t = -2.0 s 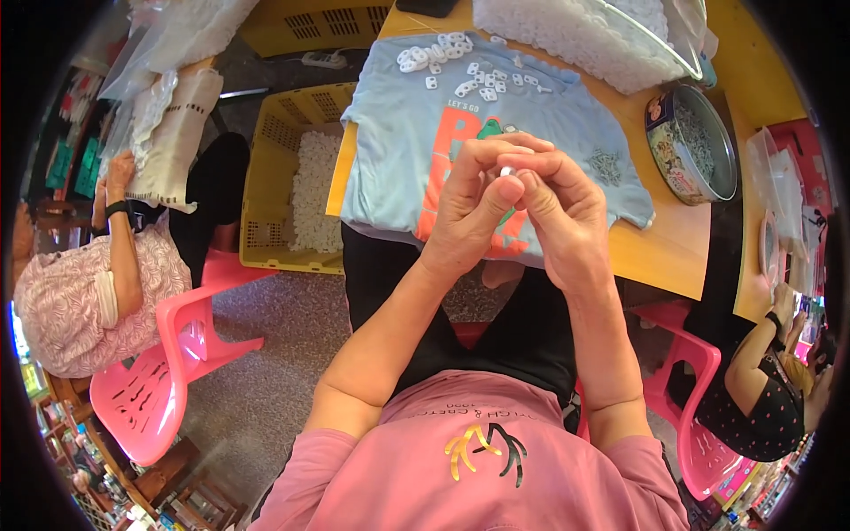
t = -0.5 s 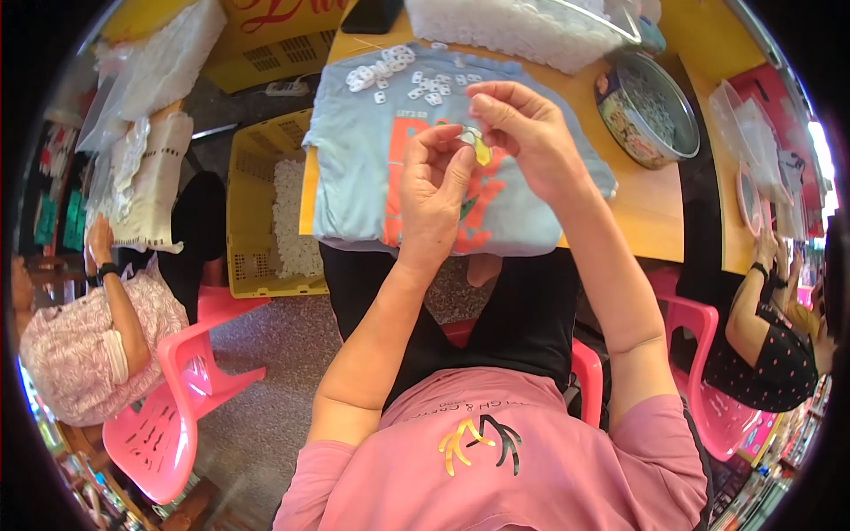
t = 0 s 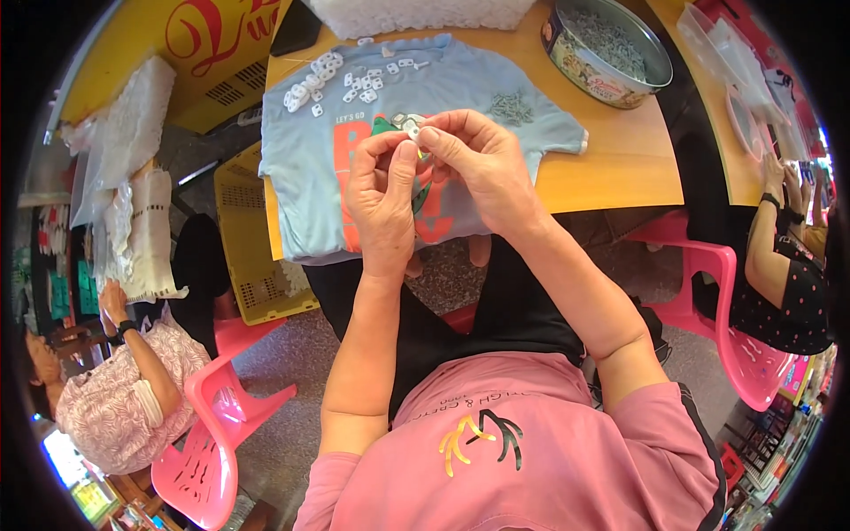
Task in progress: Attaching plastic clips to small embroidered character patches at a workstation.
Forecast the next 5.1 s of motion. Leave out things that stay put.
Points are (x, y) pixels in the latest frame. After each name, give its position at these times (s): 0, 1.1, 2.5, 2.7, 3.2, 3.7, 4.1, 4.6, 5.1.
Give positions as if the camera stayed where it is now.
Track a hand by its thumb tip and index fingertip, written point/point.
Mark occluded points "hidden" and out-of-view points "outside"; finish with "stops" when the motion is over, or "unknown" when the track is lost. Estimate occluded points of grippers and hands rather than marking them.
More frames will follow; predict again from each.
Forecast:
white plastic cord-lock insert: (412, 131) (431, 154) (431, 148) stops
small metal spring: hidden hidden hidden hidden hidden hidden (444, 121) (442, 144) (438, 146)
left hand: (408, 146)/(405, 137) (428, 162)/(426, 156) (426, 155)/(426, 148) stops
right hand: (429, 131)/(422, 129) (526, 142)/(514, 124) (482, 109)/(485, 104) (485, 108)/(485, 102) (486, 100)/(486, 91) (471, 93)/(472, 84) (460, 123)/(450, 118) (449, 132)/(444, 141) (439, 136)/(442, 140)

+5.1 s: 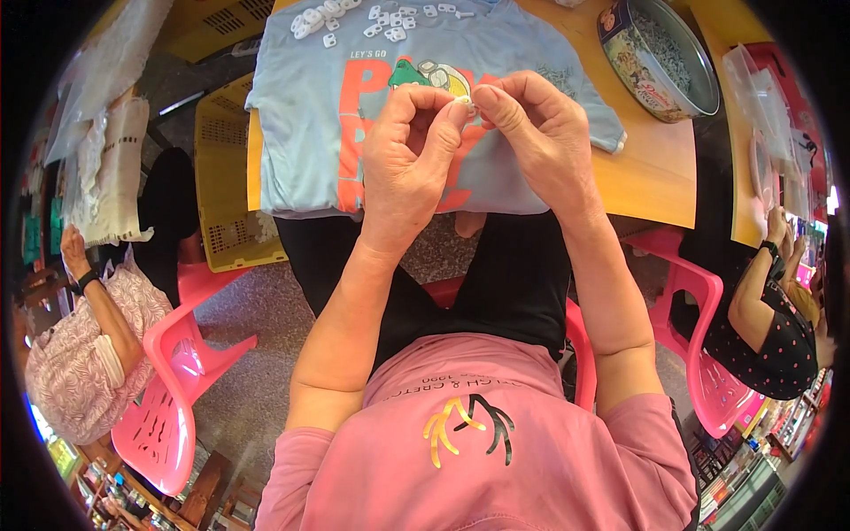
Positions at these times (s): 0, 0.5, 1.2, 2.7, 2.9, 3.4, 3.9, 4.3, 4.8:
white plastic cord-lock insert: (465, 104) (446, 95) (459, 101) (465, 107) (462, 108) (442, 89) (455, 97) (453, 94) (437, 89)
white plastic cord-lock shell: outside outside outside outside outside outside outside (454, 22) (497, 70)
left hand: (462, 110)/(459, 104) (446, 102)/(443, 104) (457, 103)/(454, 106) (464, 113)/(460, 119) (459, 112)/(459, 117) (438, 94)/(440, 98) (452, 100)/(449, 102) (447, 100)/(449, 105) (435, 95)/(435, 96)
right hand: (478, 96)/(478, 101) (457, 90)/(459, 97) (486, 99)/(492, 91) (484, 113)/(495, 113) (473, 111)/(486, 113) outside outside outside (519, 73)/(495, 59)

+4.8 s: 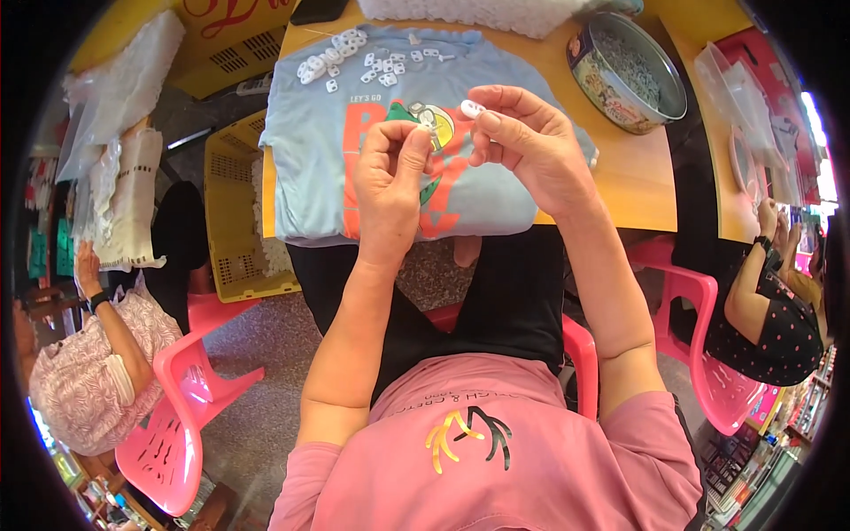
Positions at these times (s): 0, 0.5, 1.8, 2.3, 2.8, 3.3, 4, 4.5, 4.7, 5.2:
white plastic cord-lock insert: (425, 129) (422, 129) (425, 133) (430, 131) (432, 130) (429, 131) (422, 131) (415, 129) (414, 134) (401, 143)
white plastic cord-lock shell: (473, 109) (462, 111) (436, 114) (459, 116) (449, 122) (443, 122) (427, 121) (420, 121) (419, 120) (403, 128)
left hand: (424, 133)/(424, 135) (419, 135)/(422, 136) (418, 137)/(421, 131) (423, 134)/(425, 132) (425, 136)/(427, 134) (426, 136)/(427, 134) (421, 137)/(419, 138) (414, 137)/(415, 139) (402, 132)/(412, 138) (379, 139)/(397, 95)
right hand: (492, 109)/(473, 99) (486, 111)/(467, 98) (452, 118)/(443, 106) (469, 116)/(456, 108) (464, 118)/(451, 112) (453, 122)/(451, 112) (438, 125)/(437, 114) (429, 124)/(429, 114) (430, 119)/(425, 112) (421, 127)/(403, 117)

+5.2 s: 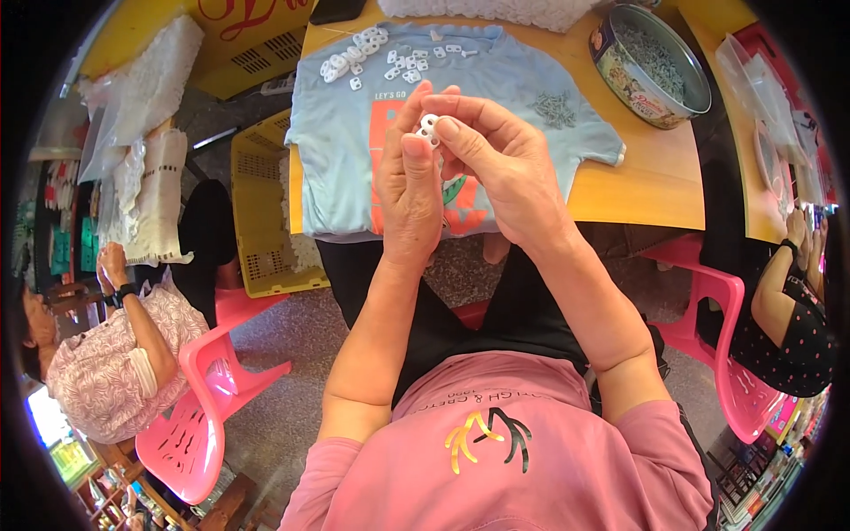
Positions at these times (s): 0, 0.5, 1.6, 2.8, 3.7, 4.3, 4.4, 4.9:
white plastic cord-lock insert: (428, 138) (411, 144) (425, 153) (453, 124) (460, 126) stops
white plastic cord-lock shell: (429, 123) (415, 130) (426, 146) (506, 97) (481, 119) stops
left hand: (405, 134)/(421, 91) (389, 148)/(425, 91) (415, 157)/(460, 118) (454, 132)/(453, 129) (458, 131)/(457, 133) stops
right hand: (446, 122)/(428, 112) (432, 134)/(412, 121) (442, 147)/(427, 137) (510, 107)/(506, 88) (495, 115)/(477, 107) (500, 116)/(477, 108) (498, 115)/(478, 109) (495, 124)/(479, 110)

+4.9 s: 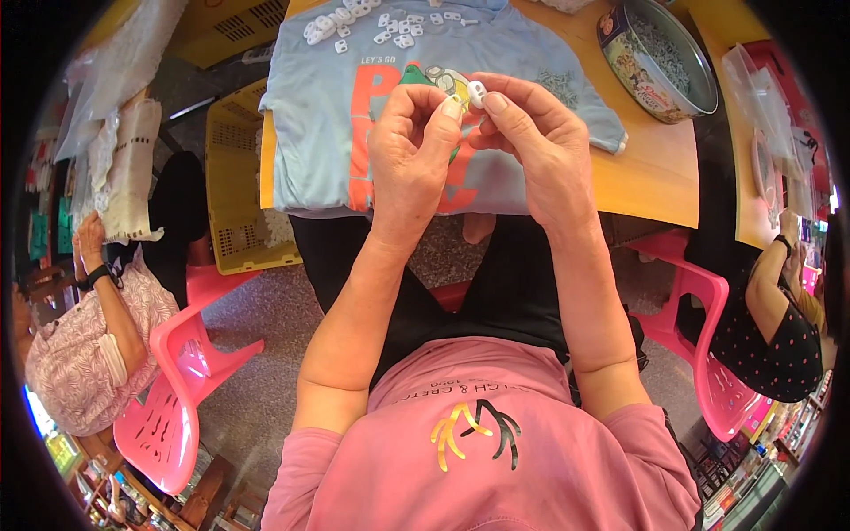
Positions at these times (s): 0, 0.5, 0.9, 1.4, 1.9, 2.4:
white plastic cord-lock insert: (456, 100) (454, 98) (453, 97) (451, 99) (456, 100) (432, 116)
white plastic cord-lock shell: (477, 93) (475, 92) (465, 92) (457, 92) (462, 86) (435, 105)
right hand: (495, 96)/(477, 80) (489, 99)/(480, 78) (481, 100)/(471, 79) (475, 99)/(466, 81) (480, 94)/(469, 76) (458, 109)/(436, 101)

